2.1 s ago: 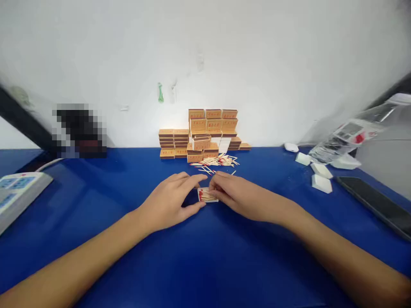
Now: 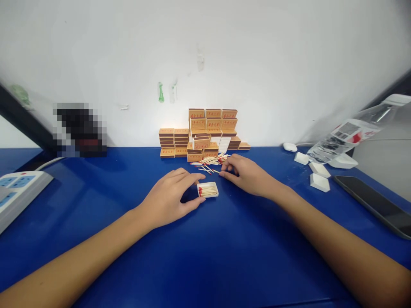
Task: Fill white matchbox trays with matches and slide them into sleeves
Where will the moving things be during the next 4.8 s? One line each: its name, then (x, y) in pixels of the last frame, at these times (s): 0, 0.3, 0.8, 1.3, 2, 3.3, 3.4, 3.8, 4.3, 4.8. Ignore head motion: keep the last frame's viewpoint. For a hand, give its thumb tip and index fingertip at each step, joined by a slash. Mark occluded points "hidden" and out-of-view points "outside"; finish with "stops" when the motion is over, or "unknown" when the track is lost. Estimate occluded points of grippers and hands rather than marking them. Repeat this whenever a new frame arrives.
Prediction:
red-tipped match: (215, 171) (213, 173) (206, 190) hidden hidden hidden hidden hidden hidden hidden
red-tipped match: hidden hidden hidden hidden (206, 167) (202, 186) (202, 186) hidden hidden hidden
red-tipped match: hidden hidden hidden hidden hidden hidden hidden (201, 169) (207, 173) (203, 187)
left hand: (202, 197)/(206, 180) (202, 197)/(206, 177) (204, 199)/(209, 178) (202, 198)/(207, 177) (198, 194)/(203, 171) stops
right hand: (222, 173)/(225, 173) (219, 173)/(221, 177) (211, 190)/(211, 193) (211, 177)/(214, 181) (213, 169)/(214, 171) (207, 186)/(205, 189) (208, 184)/(206, 188) (206, 168)/(213, 170) (213, 172)/(216, 176) (209, 186)/(210, 188)

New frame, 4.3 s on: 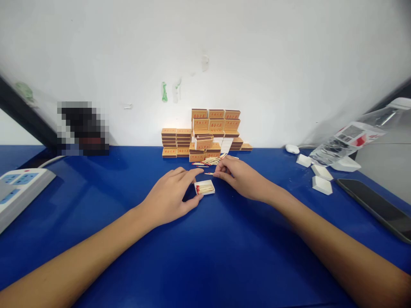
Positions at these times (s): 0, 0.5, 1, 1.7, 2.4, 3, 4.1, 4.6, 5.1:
red-tipped match: (209, 174) (205, 187) hidden hidden hidden hidden hidden hidden hidden
red-tipped match: hidden hidden hidden (201, 172) (205, 187) (207, 190) hidden hidden hidden
right hand: (215, 172)/(218, 177) (211, 187)/(211, 189) (212, 181)/(211, 186) (205, 170)/(207, 173) (210, 186)/(210, 188) (209, 190)/(212, 193) (211, 188)/(214, 192) (220, 167)/(210, 166) (215, 165)/(214, 168)

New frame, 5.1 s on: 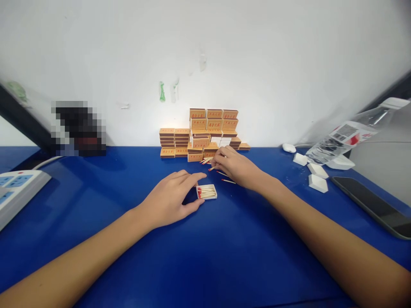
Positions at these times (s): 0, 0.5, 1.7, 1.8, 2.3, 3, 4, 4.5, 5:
red-tipped match: (213, 169) (208, 179) (205, 189) hidden hidden hidden hidden hidden hidden
red-tipped match: hidden hidden hidden hidden hidden (224, 176) (206, 189) hidden hidden
right hand: (214, 165)/(213, 168) (214, 177)/(212, 182) (210, 190)/(210, 190) (211, 188)/(210, 189) (211, 187)/(210, 189) (226, 175)/(231, 179) (213, 185)/(214, 189) (216, 179)/(216, 182) (229, 164)/(230, 164)

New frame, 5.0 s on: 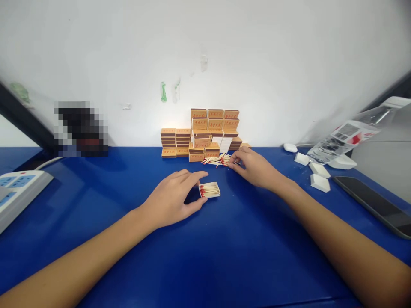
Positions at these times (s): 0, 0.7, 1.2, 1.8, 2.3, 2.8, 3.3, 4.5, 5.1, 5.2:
red-tipped match: (227, 163) (227, 166) (209, 187) (211, 188) (210, 188) (209, 189) hidden hidden hidden hidden
left hand: (205, 197)/(210, 176) (203, 196)/(208, 175) (203, 197)/(208, 175) (205, 196)/(205, 192) (205, 197)/(207, 192) (205, 196)/(206, 191) (205, 197)/(204, 192) (206, 199)/(208, 194) (204, 197)/(209, 181) (203, 196)/(208, 175)
right hand: (230, 164)/(231, 164) (230, 165)/(234, 169) (215, 185)/(214, 187) (220, 189)/(224, 191) (217, 184)/(218, 187) (217, 188)/(224, 190) (214, 192)/(221, 195) (227, 166)/(221, 163) (224, 165)/(223, 167) (222, 168)/(221, 170)

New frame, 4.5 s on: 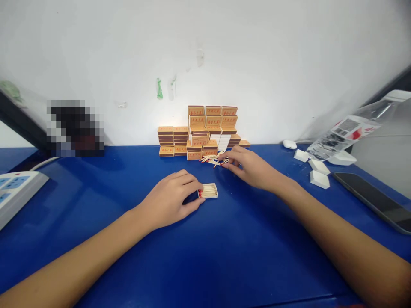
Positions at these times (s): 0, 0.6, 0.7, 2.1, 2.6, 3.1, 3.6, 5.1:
red-tipped match: hidden hidden hidden (227, 169) (227, 171) (223, 170) (207, 187) (206, 187)
left hand: (204, 198)/(205, 193) (202, 196)/(207, 180) (201, 195)/(206, 174) (203, 196)/(206, 184) (203, 196)/(206, 184) (202, 195)/(206, 175) (203, 195)/(206, 182) (203, 196)/(206, 184)
right hand: (225, 164)/(219, 161) (221, 163)/(221, 165) (220, 166)/(219, 168) (230, 167)/(232, 170) (230, 169)/(231, 168) (227, 168)/(231, 172) (211, 184)/(213, 185) (210, 189)/(213, 192)

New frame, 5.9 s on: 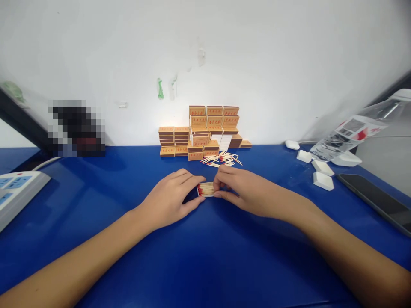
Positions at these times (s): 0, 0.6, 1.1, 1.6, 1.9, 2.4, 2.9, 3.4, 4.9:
white matchbox tray: (207, 190) (207, 190) (207, 190) (207, 187) (205, 182) (199, 171) (199, 169) (196, 179) hidden
orange matchbox sleeve: (245, 144) (245, 144) (245, 144) (246, 143) (249, 142) (216, 162) (213, 167) (198, 177) (169, 147)
left hand: (203, 197)/(207, 183) (204, 198)/(207, 184) (203, 197)/(207, 182) (202, 193)/(206, 179) (199, 189)/(202, 173) (195, 179)/(197, 168) (198, 177)/(196, 163) (206, 193)/(202, 170) (175, 151)/(175, 151)
right hand: (215, 191)/(218, 195) (214, 191)/(213, 195) (220, 181)/(217, 185) (249, 145)/(251, 144) (252, 143)/(255, 146) (217, 161)/(225, 169) (216, 164)/(224, 174) (203, 180)/(196, 187) (245, 147)/(245, 152)

